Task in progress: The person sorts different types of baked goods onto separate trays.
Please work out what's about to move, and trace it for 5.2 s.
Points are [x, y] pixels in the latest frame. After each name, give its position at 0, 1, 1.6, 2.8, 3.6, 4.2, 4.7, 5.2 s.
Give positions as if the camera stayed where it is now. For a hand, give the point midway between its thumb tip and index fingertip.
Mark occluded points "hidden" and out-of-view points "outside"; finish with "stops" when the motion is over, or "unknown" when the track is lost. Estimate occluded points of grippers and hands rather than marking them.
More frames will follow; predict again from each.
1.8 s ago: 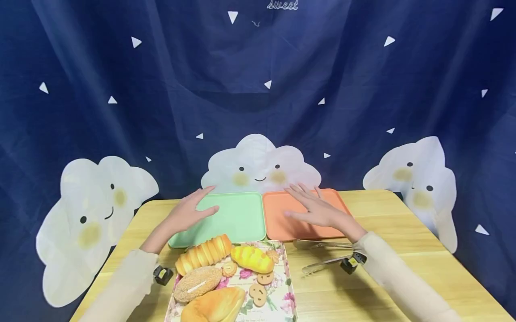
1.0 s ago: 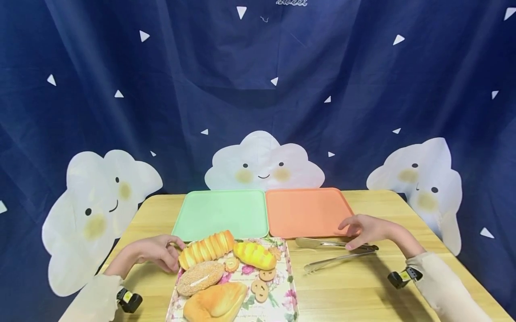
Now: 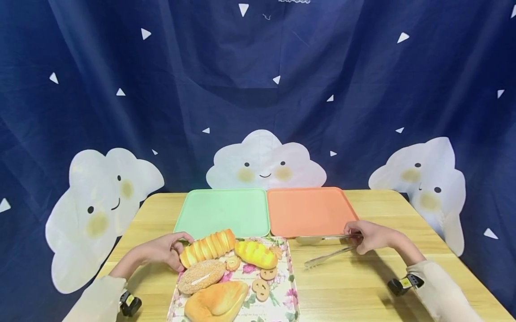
metal tongs: [332, 247] [247, 228] [244, 224] [315, 179] [362, 189] [360, 195] [363, 194] [313, 190]
long ridged orange bread roll: [208, 248] [208, 248] [206, 242] [277, 177] [329, 188] [327, 197] stops
right hand: [356, 246] [255, 228] [254, 221] [324, 185] [372, 193] [371, 197] [372, 197] [324, 196]

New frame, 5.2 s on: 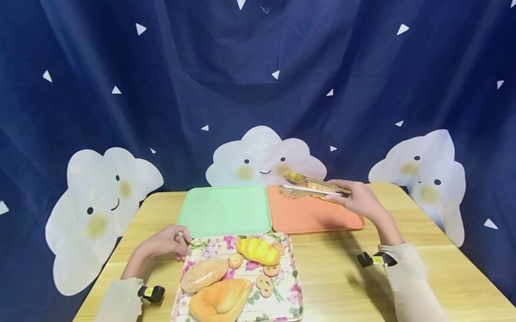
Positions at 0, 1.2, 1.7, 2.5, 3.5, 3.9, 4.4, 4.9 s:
metal tongs: [314, 186] [283, 235] [282, 233] [299, 196] [320, 186] [317, 186] stops
small yellow bread roll: [258, 250] [258, 250] [257, 249] [267, 200] [299, 184] [299, 188] stops
right hand: [325, 191] [296, 238] [294, 237] [313, 200] [331, 190] [329, 189] stops

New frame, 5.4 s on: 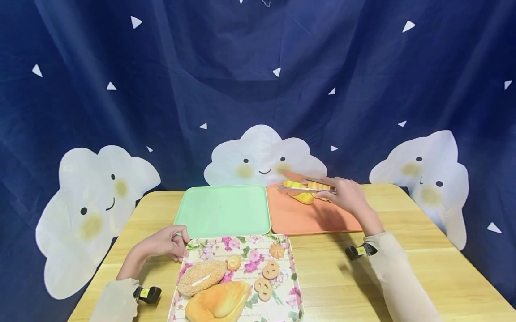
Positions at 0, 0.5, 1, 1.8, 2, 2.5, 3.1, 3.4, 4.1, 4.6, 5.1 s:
metal tongs: [309, 184] [272, 198] [244, 229] [233, 255] [234, 255] [236, 253] [245, 230] [270, 199] [304, 183] [308, 190] [307, 190]
oval brown seeded bread: [202, 277] [202, 277] [202, 277] [202, 277] [202, 277] [205, 273] [210, 243] [235, 201] [277, 182] [285, 191] [285, 194]
right hand: [318, 188] [286, 201] [262, 227] [250, 248] [250, 248] [250, 248] [261, 227] [284, 201] [313, 188] [317, 194] [316, 196]

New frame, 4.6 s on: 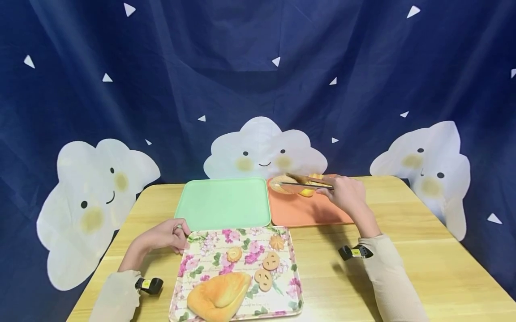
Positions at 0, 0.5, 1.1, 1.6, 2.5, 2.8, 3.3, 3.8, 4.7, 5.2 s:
metal tongs: [308, 183] [307, 183] [308, 184] [308, 185] [274, 205] [257, 239] [249, 265] [248, 267] [249, 263] [258, 241]
large triangular pastry: [219, 295] [219, 295] [219, 295] [219, 295] [219, 295] [219, 295] [219, 295] [219, 295] [220, 292] [225, 269]
right hand: [317, 187] [317, 189] [317, 190] [318, 188] [289, 206] [273, 233] [266, 253] [264, 257] [263, 252] [275, 236]

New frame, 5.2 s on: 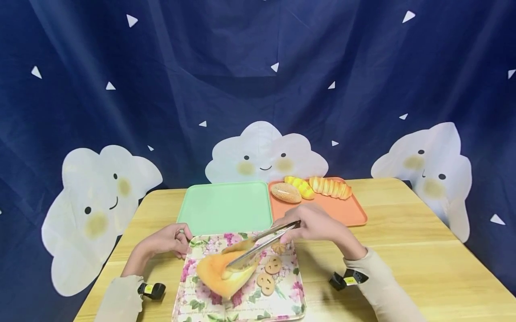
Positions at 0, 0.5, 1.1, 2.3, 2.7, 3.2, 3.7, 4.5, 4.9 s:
metal tongs: [260, 244] [294, 206] [311, 199] [321, 202] [322, 201] [321, 202] [320, 200] [285, 209] [269, 225]
large triangular pastry: [227, 273] [260, 218] [283, 211] [296, 212] [296, 212] [291, 211] stops
right hand: [276, 239] [308, 204] [324, 199] [335, 202] [335, 204] [335, 205] [332, 202] [298, 209] [282, 225]

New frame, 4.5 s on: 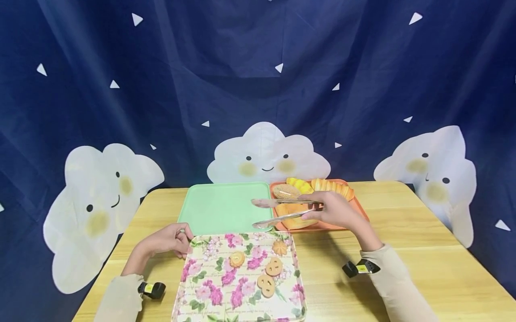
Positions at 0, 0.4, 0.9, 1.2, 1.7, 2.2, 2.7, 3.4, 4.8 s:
metal tongs: [286, 210] [271, 226] [261, 241] [260, 243] [257, 246] [258, 245] [259, 241] [268, 197] [270, 192]
small round swirl cookie: [237, 259] [237, 259] [237, 259] [237, 259] [237, 259] [237, 254] [237, 249] [249, 197] [259, 191]
right hand: [300, 210] [284, 226] [275, 237] [273, 240] [270, 242] [269, 241] [270, 238] [280, 200] [278, 197]

